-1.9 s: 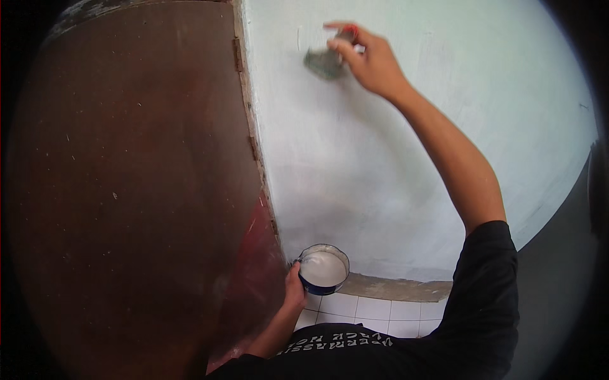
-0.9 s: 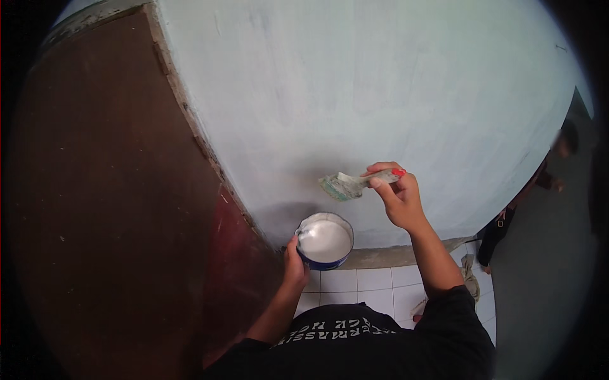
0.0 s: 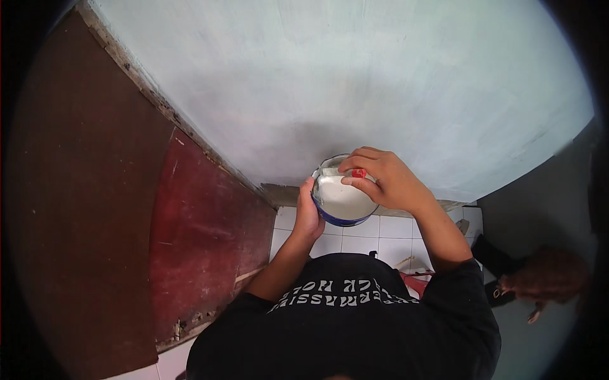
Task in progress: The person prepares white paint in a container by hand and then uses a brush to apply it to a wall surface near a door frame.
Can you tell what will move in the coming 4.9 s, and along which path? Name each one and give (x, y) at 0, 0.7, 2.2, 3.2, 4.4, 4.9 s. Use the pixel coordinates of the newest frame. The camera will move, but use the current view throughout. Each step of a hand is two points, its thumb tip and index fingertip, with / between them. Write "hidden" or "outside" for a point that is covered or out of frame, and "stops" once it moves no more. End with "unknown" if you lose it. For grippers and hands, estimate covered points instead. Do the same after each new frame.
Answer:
paintbrush with red-tipped handle: (339, 174) (360, 185) (397, 72) (354, 61) hidden (383, 69)
round blue paint container: (344, 193) (355, 202) (313, 176) (310, 175) (329, 184) (337, 197)
left hand: (308, 177)/(330, 173) (315, 188)/(339, 180) (275, 164)/(299, 157) (278, 159)/(301, 156) (293, 173)/(314, 166) (302, 189)/(321, 180)
right hand: (349, 181)/(347, 170) (372, 192)/(367, 182) (438, 78)/(433, 72) (368, 96)/(358, 86) unknown

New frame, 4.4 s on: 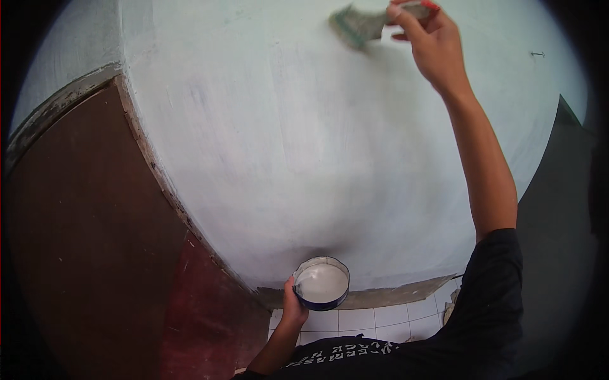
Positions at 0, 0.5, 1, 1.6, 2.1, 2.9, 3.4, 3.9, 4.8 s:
paintbrush with red-tipped handle: (373, 23) (355, 191) (343, 14) (328, 98) (309, 156) (317, 177) (303, 166) (288, 154) (277, 91)
round blue paint container: (322, 283) (330, 293) (317, 292) (297, 287) (292, 287) (295, 287) (294, 290) stops
left hand: (290, 276)/(308, 270) (299, 289)/(314, 281) (287, 289)/(301, 282) (266, 281)/(284, 274) (261, 280)/(279, 273) (265, 279)/(283, 273) (264, 282)/(281, 275) stops
right hand: (393, 11)/(392, 5) (363, 212)/(359, 205) (351, 26)/(350, 15) (332, 91)/(336, 83) (321, 173)/(316, 172) (326, 202)/(326, 199) outside (290, 160)/(293, 153) (274, 81)/(282, 74)

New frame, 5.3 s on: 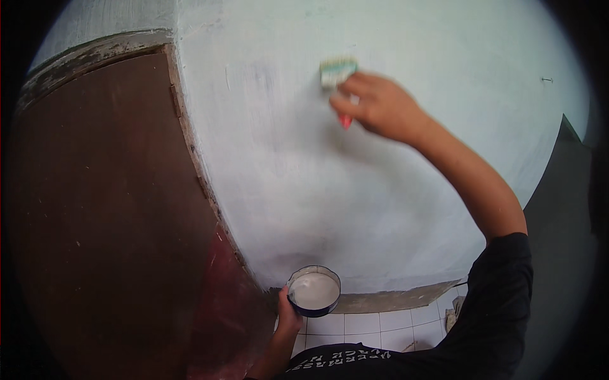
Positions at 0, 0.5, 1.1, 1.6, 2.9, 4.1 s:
paintbrush with red-tipped handle: (340, 83) (340, 11) (303, 142) (304, 42) (240, 125) (249, 10)
round blue paint container: (314, 291) (315, 290) (315, 290) (310, 288) (302, 291) (293, 294)
left hand: (283, 286)/(299, 279) (285, 285)/(300, 279) (286, 285)/(299, 280) (281, 284)/(294, 280) (273, 289)/(285, 283) (264, 294)/(275, 288)
right hand: (352, 108)/(343, 105) (349, 2)/(349, 3) (310, 150)/(313, 144) (311, 61)/(302, 60) (247, 137)/(247, 130) outside

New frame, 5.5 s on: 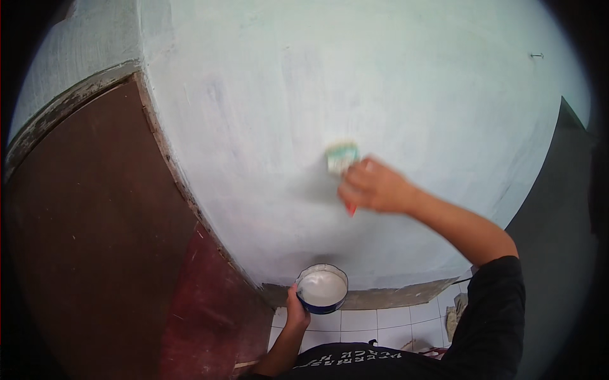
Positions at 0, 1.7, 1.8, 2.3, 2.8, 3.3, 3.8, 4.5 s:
paintbrush with red-tipped handle: (344, 169) (371, 278) (361, 279) (328, 263) (308, 256) (305, 247) (253, 153) hidden
round blue paint container: (322, 289) (361, 290) (358, 288) (328, 278) (308, 275) (298, 278) (292, 277) (274, 275)
left hand: (293, 284)/(305, 279) (332, 292)/(343, 281) (332, 289)/(341, 282) (302, 279)/(310, 271) (282, 271)/(292, 267) (270, 271)/(284, 270) (266, 273)/(278, 271) (247, 276)/(256, 273)
right hand: (353, 197)/(348, 192) (374, 263)/(373, 263) (366, 265)/(366, 264) (338, 248)/(339, 249) (318, 244)/(320, 245) (327, 235)/(326, 234) (264, 148)/(267, 140) (173, 28)/(181, 27)

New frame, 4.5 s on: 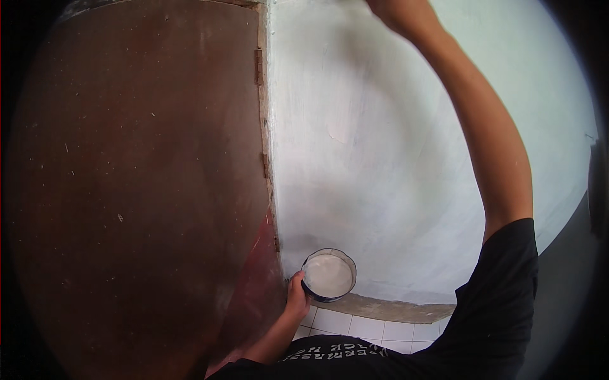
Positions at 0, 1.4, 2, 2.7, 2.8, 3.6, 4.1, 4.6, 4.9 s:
paintbrush with red-tipped handle: hidden hidden (278, 40) outside outside (332, 108) (347, 190) outside (383, 151)
round blue paint container: (329, 275) (314, 275) (309, 278) (305, 282) (309, 282) (314, 285) (319, 287) (330, 285) (326, 288)
left hand: (301, 273)/(309, 270) (285, 276)/(293, 273) (280, 280)/(289, 276) (278, 283)/(285, 279) (280, 282)/(288, 278) (286, 283)/(295, 280) (292, 285)/(300, 282) (303, 285)/(311, 281) (300, 290)/(308, 285)
right hand: outside (275, 139)/(271, 132) (274, 69)/(265, 68) outside outside outside (351, 202)/(352, 196) outside (380, 184)/(374, 180)

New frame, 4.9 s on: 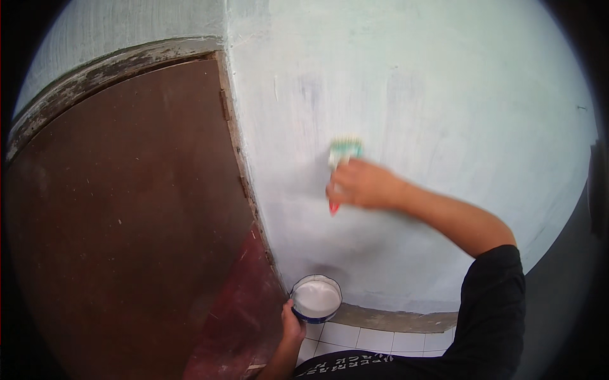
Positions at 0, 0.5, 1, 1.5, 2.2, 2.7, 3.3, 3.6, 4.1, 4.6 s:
paintbrush with red-tipped handle: (343, 163) (383, 69) (363, 146) (395, 44) (379, 198) (417, 20) (404, 141) (418, 26) (398, 157) (422, 66)
round blue paint container: (316, 298) (328, 305) (333, 309) (328, 295) (338, 289) (336, 289) (343, 292) (339, 292) (341, 294) (350, 296)
left hand: (290, 300)/(299, 296) (301, 308)/(311, 302) (308, 311)/(315, 305) (302, 294)/(310, 289) (314, 283)/(324, 281) (312, 284)/(321, 281) (319, 287)/(327, 285) (313, 289)/(321, 286) (316, 291)/(324, 289) (326, 294)/(332, 290)
right hand: (343, 195)/(335, 192) (387, 50)/(385, 46) (357, 177)/(351, 174) (404, 21)/(401, 19) (383, 209)/(384, 201) outside (406, 135)/(408, 131) (428, 10)/(429, 14) (402, 191)/(400, 188) (432, 42)/(427, 46)

